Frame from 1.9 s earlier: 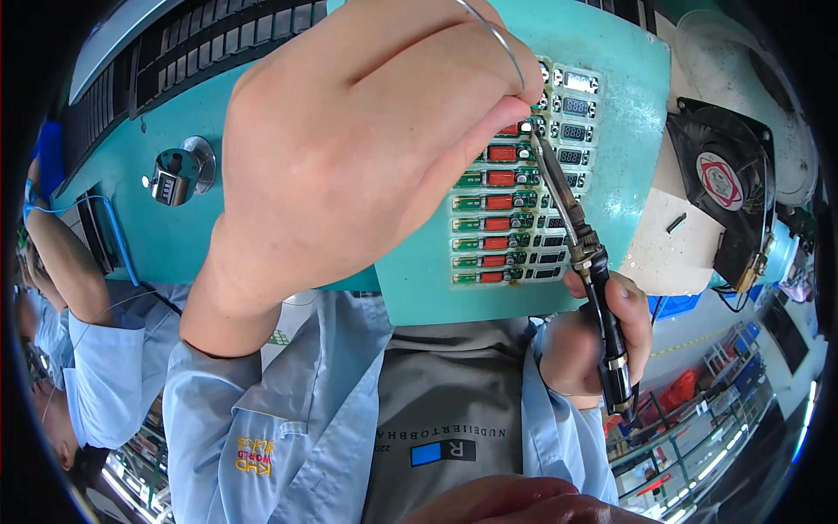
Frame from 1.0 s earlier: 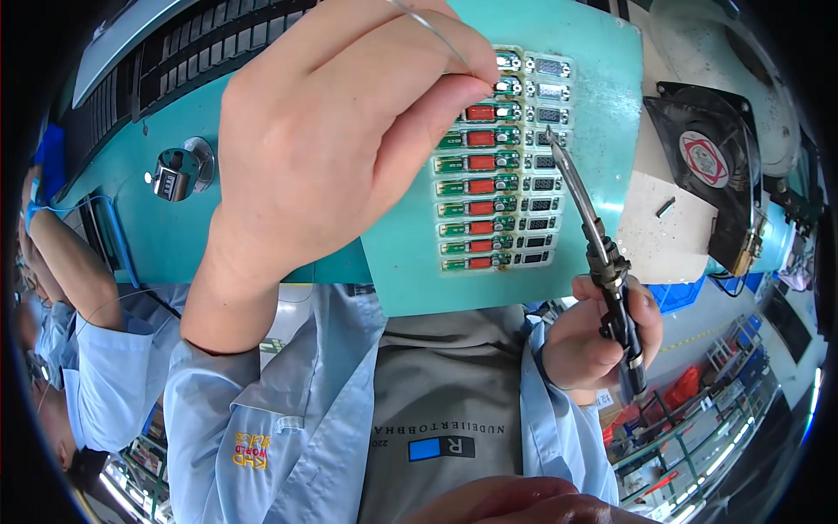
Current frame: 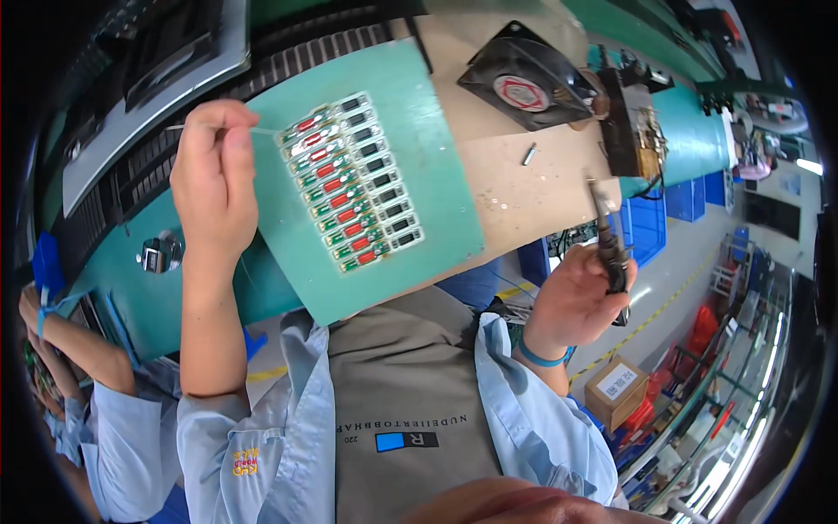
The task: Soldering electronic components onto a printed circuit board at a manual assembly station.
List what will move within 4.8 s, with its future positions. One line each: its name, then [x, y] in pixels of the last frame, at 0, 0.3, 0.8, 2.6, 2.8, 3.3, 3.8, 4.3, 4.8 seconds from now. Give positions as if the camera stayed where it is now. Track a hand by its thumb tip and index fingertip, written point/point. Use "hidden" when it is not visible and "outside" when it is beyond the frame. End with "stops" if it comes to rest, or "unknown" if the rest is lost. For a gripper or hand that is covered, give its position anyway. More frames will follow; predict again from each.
black-handled soldering iron: [610, 245] [625, 171] [643, 204] [655, 252] [653, 251] [556, 250] [429, 234] [418, 213] [418, 206]
thin silver solder wire: [223, 127] [223, 119] [201, 177] hidden [227, 202] [203, 171] [265, 125] [288, 115] [294, 115]
left hand: [246, 130]/[248, 120] [238, 126]/[244, 114] [230, 172]/[233, 158] unknown
right hand: [627, 295]/[625, 246] [613, 194]/[627, 180] [645, 240]/[651, 215] [660, 307]/[668, 262] [662, 309]/[665, 258] [574, 321]/[587, 261] [422, 291]/[446, 242] [410, 274]/[434, 219] [414, 274]/[438, 212]

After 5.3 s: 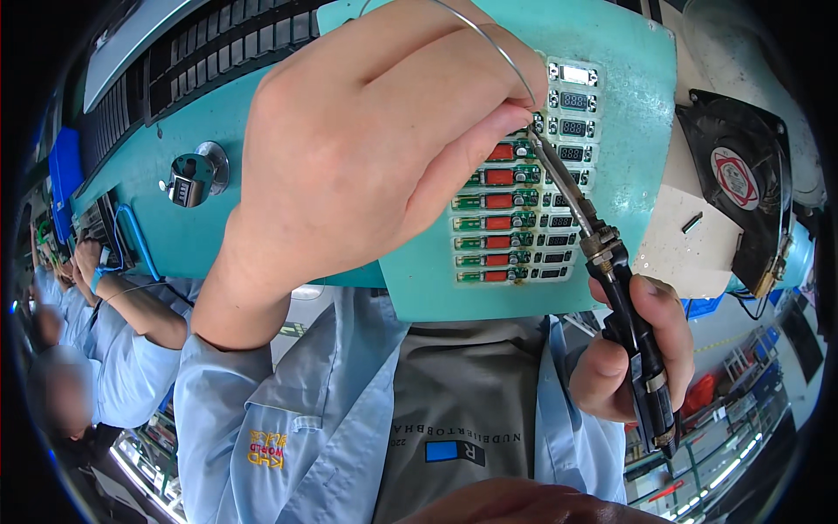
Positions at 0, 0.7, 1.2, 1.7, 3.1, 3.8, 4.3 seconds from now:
black-handled soldering iron: [608, 259] [632, 295] [585, 291] [590, 281] stops
thin silver solder wire: [498, 46] [462, 48] [484, 75] hidden hidden hidden hidden
left hand: [490, 104]/[515, 96] [482, 99]/[505, 86] [473, 133]/[500, 123] unknown
right hand: [576, 354]/[634, 281] [599, 406]/[655, 326] [542, 359]/[597, 313] [555, 344]/[603, 304] [568, 361]/[614, 298] stops

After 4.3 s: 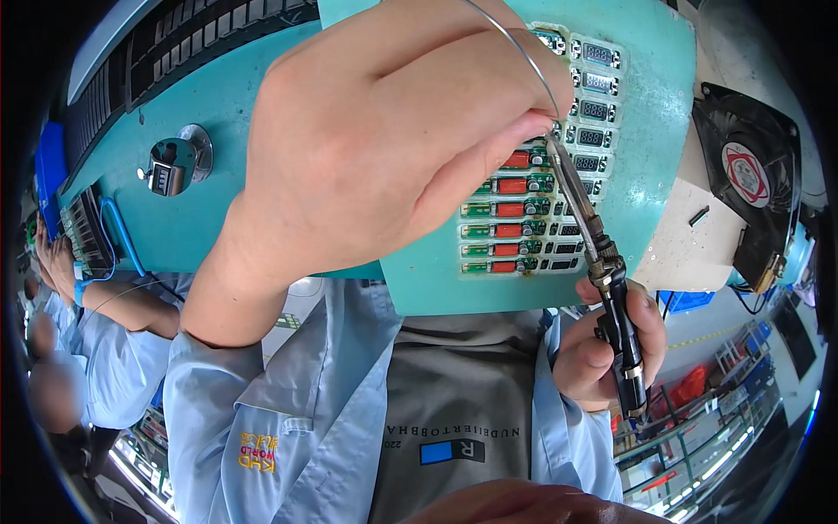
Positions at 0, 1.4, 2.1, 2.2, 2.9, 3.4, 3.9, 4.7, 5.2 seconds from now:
black-handled soldering iron: [608, 272] [609, 271] [620, 285] [622, 287] [697, 343] [735, 276] [727, 366] [669, 340] [652, 310]
thin silver solder wire: hidden hidden hidden hidden [404, 64] [350, 103] [338, 290] [541, 367] [500, 351]
right hand: [580, 361]/[630, 291] [580, 360]/[632, 290] [587, 376]/[643, 305] [589, 382]/[646, 312] [682, 375]/[698, 350] [727, 264]/[746, 259] [695, 403]/[724, 385] [617, 387]/[658, 371] [589, 343]/[640, 355]

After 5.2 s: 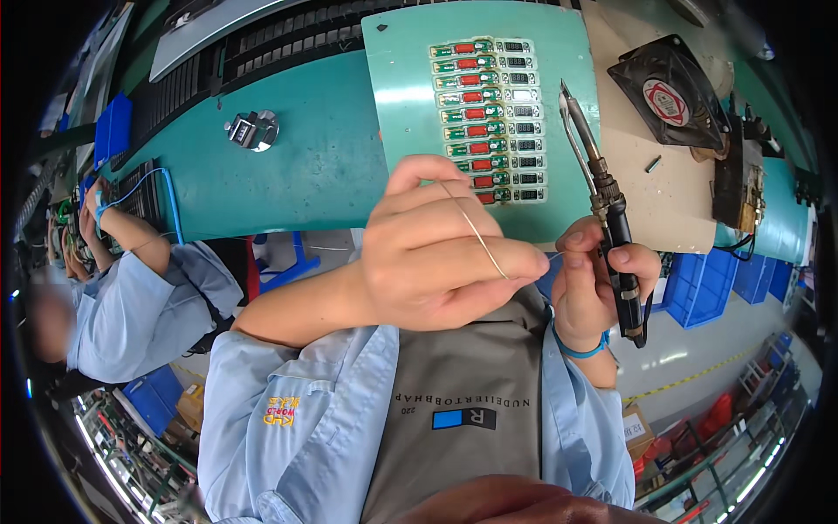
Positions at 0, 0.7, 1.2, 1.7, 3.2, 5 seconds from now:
black-handled soldering iron: [610, 212] [579, 204] [565, 194] [566, 191] [562, 196] [571, 205]
thin silver solder wire: [477, 233] [458, 31] [479, 44] [474, 45] [463, 46] [459, 47]
left hand: [511, 257]/[529, 259] [374, 110]/[374, 97] [372, 111]/[372, 97] [395, 105]/[397, 89] [446, 88]/[455, 71] [461, 80]/[475, 62]
right hand: [567, 258]/[615, 257] [555, 267]/[596, 223] [539, 253]/[576, 206] [542, 255]/[578, 206] [544, 259]/[577, 201] [555, 269]/[593, 212]

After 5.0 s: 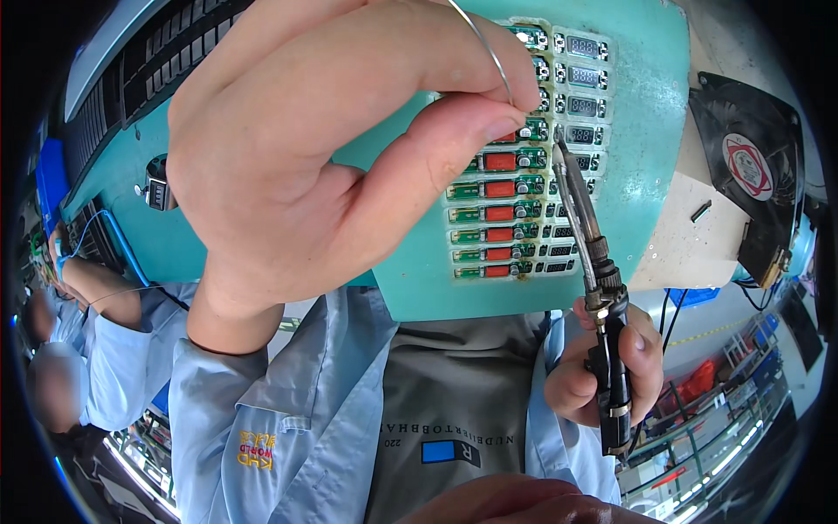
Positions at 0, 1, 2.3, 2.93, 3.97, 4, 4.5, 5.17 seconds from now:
black-handled soldering iron: [606, 299] [590, 288] [588, 300] [591, 296] [591, 297] [591, 297] [599, 308] [585, 307]
thin silver solder wire: [488, 48] [510, 53] [493, 90] [508, 81] [513, 84] [514, 84] [505, 86] [485, 133]
left hand: [485, 119]/[523, 92] [494, 122]/[527, 95] [489, 158]/[524, 133] [496, 159]/[527, 139] [496, 156]/[530, 139] [496, 156]/[530, 139] [498, 154]/[538, 141] [485, 193]/[510, 181]
right hand: [568, 371]/[631, 331] [553, 353]/[610, 309] [545, 361]/[601, 328] [557, 362]/[608, 317] [556, 368]/[609, 324] [557, 369]/[609, 325] [566, 386]/[624, 346] [550, 372]/[600, 330]

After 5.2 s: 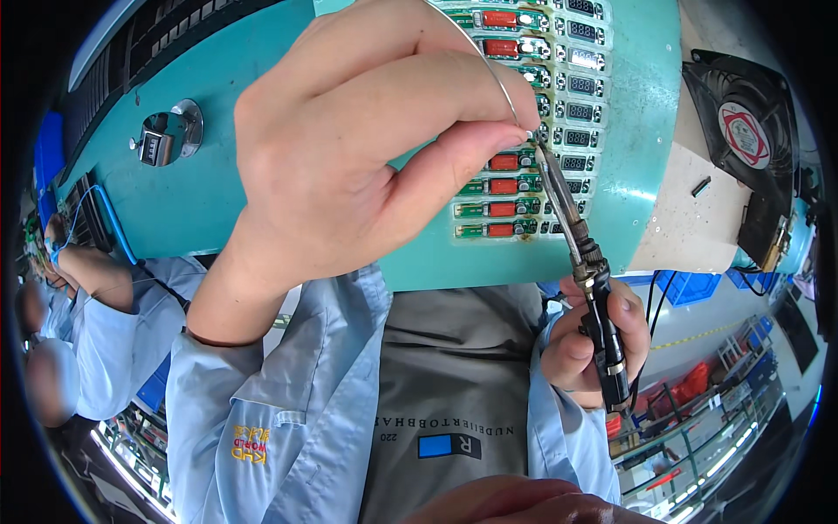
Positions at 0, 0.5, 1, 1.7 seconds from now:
thin silver solder wire: [491, 68] [494, 67] [497, 64] [509, 71]

